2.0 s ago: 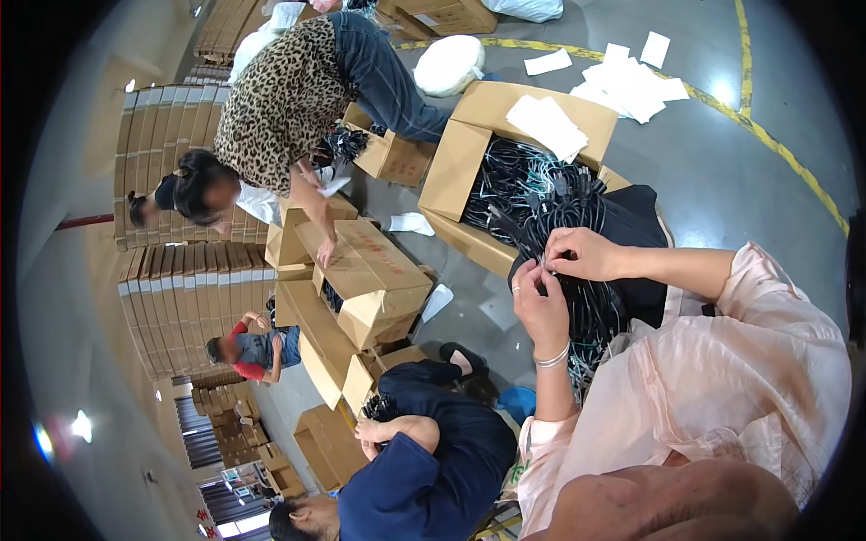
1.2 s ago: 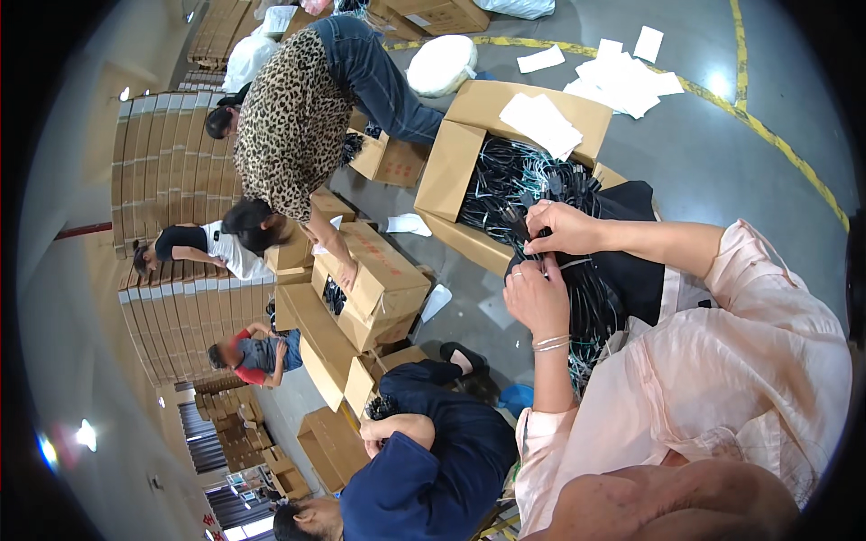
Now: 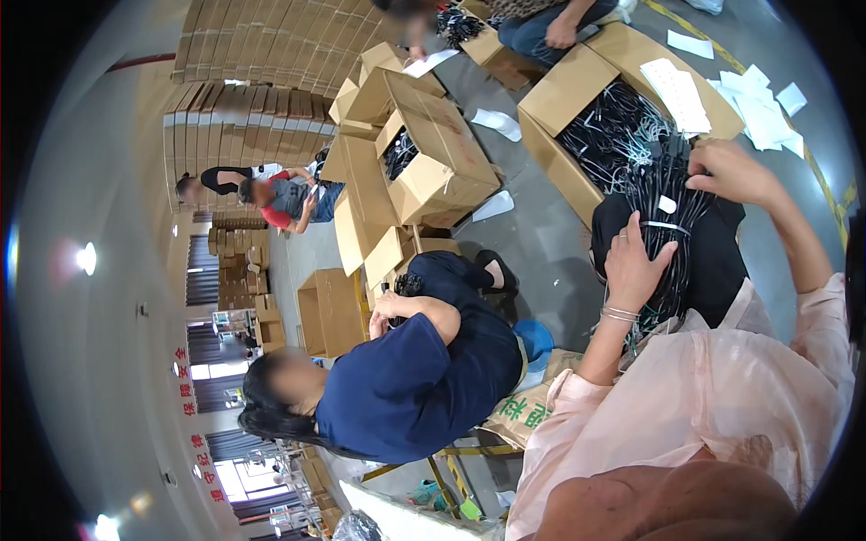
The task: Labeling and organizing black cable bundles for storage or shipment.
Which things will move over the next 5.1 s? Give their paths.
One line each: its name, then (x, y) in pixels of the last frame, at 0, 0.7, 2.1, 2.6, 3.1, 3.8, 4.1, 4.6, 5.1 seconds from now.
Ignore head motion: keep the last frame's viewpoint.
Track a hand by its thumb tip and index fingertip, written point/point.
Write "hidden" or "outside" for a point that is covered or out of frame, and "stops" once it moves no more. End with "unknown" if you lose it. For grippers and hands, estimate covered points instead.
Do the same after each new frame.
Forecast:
tied bundle of black power cables: (660, 237) hidden (673, 234) (675, 222) (665, 237) stops
white label sheet: (686, 103) (686, 103) (686, 103) (686, 103) (686, 103) (684, 107) (692, 108) (690, 106) (646, 67)
left hand: (669, 247)/(630, 213) (674, 247)/(639, 216) (669, 246)/(636, 218) (668, 227)/(630, 197) (540, 81)/(508, 58) (508, 156)/(494, 153) (461, 157)/(444, 156) (606, 173)/(603, 165) (640, 107)/(631, 99)
right hand: (689, 182)/(692, 174) (754, 184)/(658, 142) (791, 335)/(783, 274) unknown

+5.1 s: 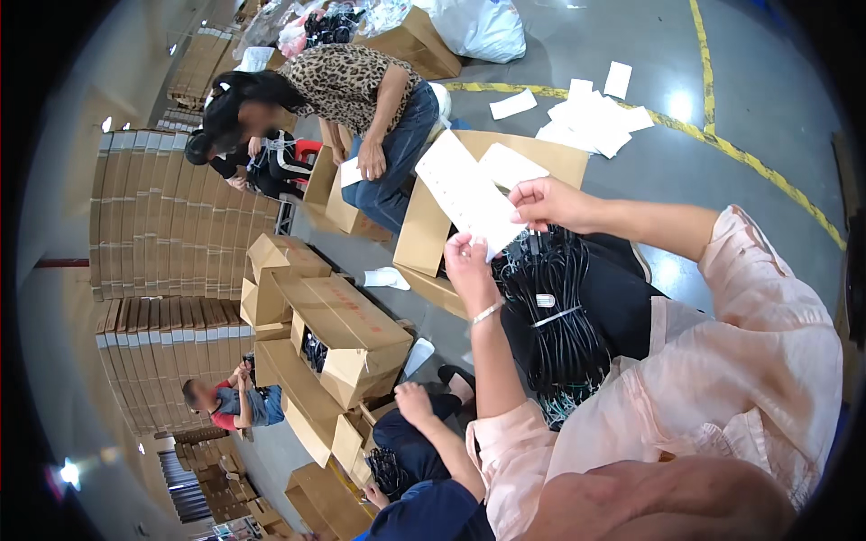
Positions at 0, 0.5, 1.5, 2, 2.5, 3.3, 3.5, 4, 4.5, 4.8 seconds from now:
white label sheet: (468, 193) (513, 189) (507, 218) (507, 132) (547, 180) (541, 192) stops
white adhesive label: hidden hidden (547, 259) (495, 277) (519, 279) (497, 266) (506, 277) (529, 261) (573, 209) (559, 219)
left hand: (477, 239)/(467, 236) (527, 268)/(524, 259) (534, 264)/(534, 253) (484, 297)/(490, 287) (503, 299)/(505, 290) (480, 280)/(484, 275) (490, 292)/(495, 284) (508, 278)/(512, 272) (520, 304)/(523, 301) (567, 291)/(556, 288)
right hand: (512, 217)/(507, 214) (532, 259)/(527, 257) (546, 252)/(534, 252) (544, 155)/(537, 154) (576, 187)/(570, 191) (571, 199)/(567, 195) (578, 193)/(575, 186) (547, 249)/(532, 246) (583, 209)/(578, 213) (563, 223)/(558, 216)

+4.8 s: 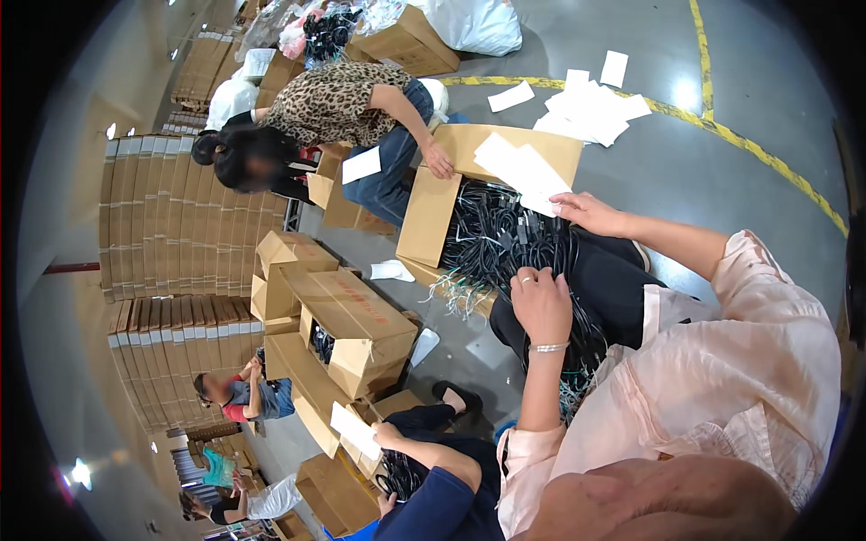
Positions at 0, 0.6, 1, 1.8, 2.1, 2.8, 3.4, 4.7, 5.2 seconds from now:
tied bundle of black power cables: (566, 298) (556, 312) (547, 303) (544, 307) (545, 308) (549, 305) (555, 310) (556, 302) (559, 303)
white adhesive label: (552, 207) (556, 217) (537, 264) (520, 286) stops
left hand: (558, 276)/(548, 274) (537, 304)/(537, 305) (494, 293)/(498, 282) (503, 280)/(507, 274) (503, 279)/(508, 274) (505, 278)/(510, 273) (518, 294)/(519, 287) (530, 284)/(525, 296) (531, 292)/(529, 303)
right hand: (555, 211)/(552, 203) (568, 224)/(546, 242) (552, 250)/(551, 252) (531, 269)/(531, 269) (532, 271)/(533, 271) (539, 280)/(539, 278) (529, 293)/(530, 290) (508, 275)/(519, 272) (517, 268)/(531, 266)

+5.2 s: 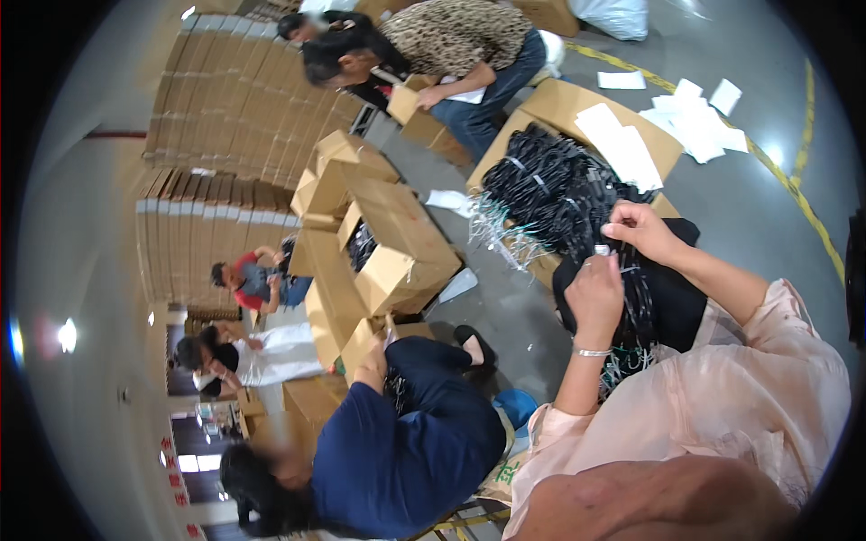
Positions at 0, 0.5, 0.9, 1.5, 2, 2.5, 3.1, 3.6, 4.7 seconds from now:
tied bundle of black power cables: (628, 281) (619, 272) (611, 274) (585, 287) (614, 293) (640, 283) (634, 292) (628, 286) (638, 280)
white label sheet: (639, 158) (639, 158) (639, 158) (639, 158) (639, 158) (639, 158) (639, 158) (639, 158) (602, 142)
white adhesive label: (602, 250) (599, 254) (582, 248) hidden hidden hidden hidden hidden hidden
left hand: (611, 259)/(604, 268) (631, 280)/(598, 268) (597, 285)/(583, 278) (556, 305)/(548, 291) (584, 299)/(579, 284) (635, 287)/(626, 272) (616, 287)/(604, 288) (599, 267)/(601, 265) (605, 208)/(598, 192)
right hand: (604, 230)/(617, 234) (639, 217)/(635, 207) (631, 215)/(630, 219) (618, 237)/(618, 233) (660, 251)/(646, 230) (675, 248)/(669, 235) (672, 250)/(661, 237) (669, 229)/(666, 237) (615, 155)/(615, 155)

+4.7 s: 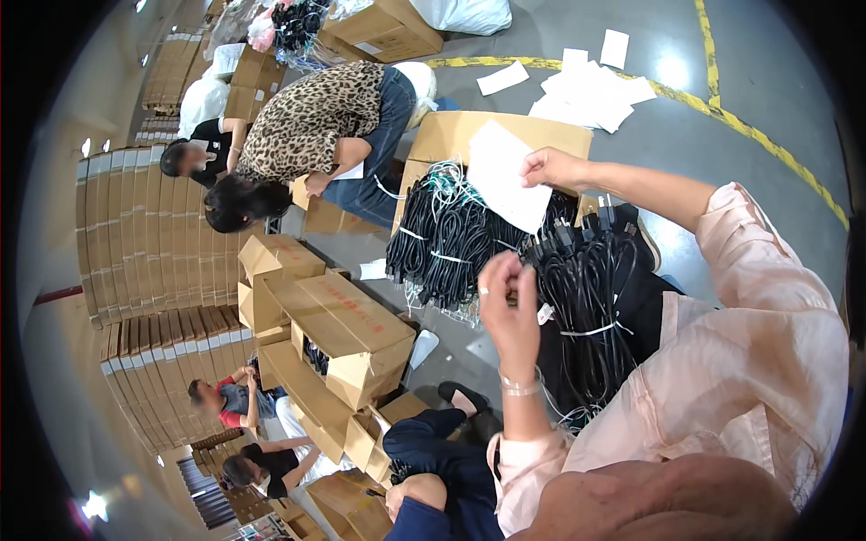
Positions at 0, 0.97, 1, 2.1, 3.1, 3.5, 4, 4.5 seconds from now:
tied bundle of black power cables: (586, 325) (586, 325) (586, 325) (586, 325) (597, 332) (599, 334) (605, 330) (594, 332)
white label sheet: (509, 176) (479, 156) (495, 147) (570, 203) stops
white adhesive label: hidden (492, 225) (490, 228) (516, 269) (590, 249) (596, 236) (567, 277) (564, 233)
left hand: (533, 268)/(519, 254) (487, 244)/(492, 239) (483, 251)/(489, 244) (505, 292)/(510, 282) (560, 320)/(556, 325) (552, 326)/(552, 329) (596, 318)/(576, 310) (561, 328)/(555, 318)
right hand: (528, 181)/(528, 180) (521, 164)/(520, 167) (530, 156)/(530, 159) (528, 250)/(522, 250) (607, 251)/(623, 268) (609, 238)/(620, 257) (586, 278)/(587, 278) (584, 234)/(583, 237)

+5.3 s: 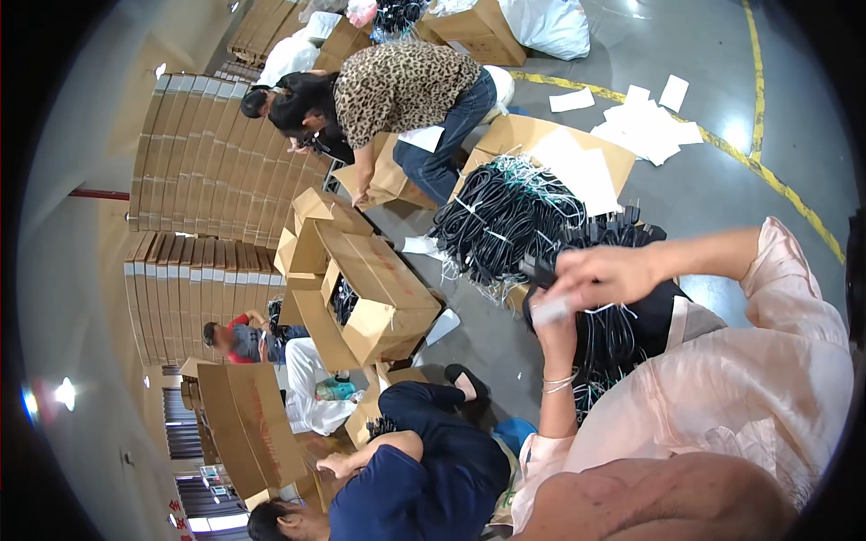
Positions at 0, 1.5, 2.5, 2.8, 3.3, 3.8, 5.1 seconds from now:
white adhesive label: (552, 310) (578, 274) (563, 291) (568, 291) (574, 292) (569, 298) (562, 294)
left hand: (569, 294)/(559, 292) (545, 291)/(551, 286) (548, 283)/(555, 281) (552, 282)/(559, 280) (556, 284)/(561, 281) (564, 302)/(565, 297) (579, 302)/(571, 302)
right hand: (577, 300)/(563, 298) (587, 262)/(589, 259) (573, 279)/(576, 276) (578, 280)/(581, 278) (592, 284)/(593, 280) (584, 298)/(585, 296) (559, 284)/(571, 280)

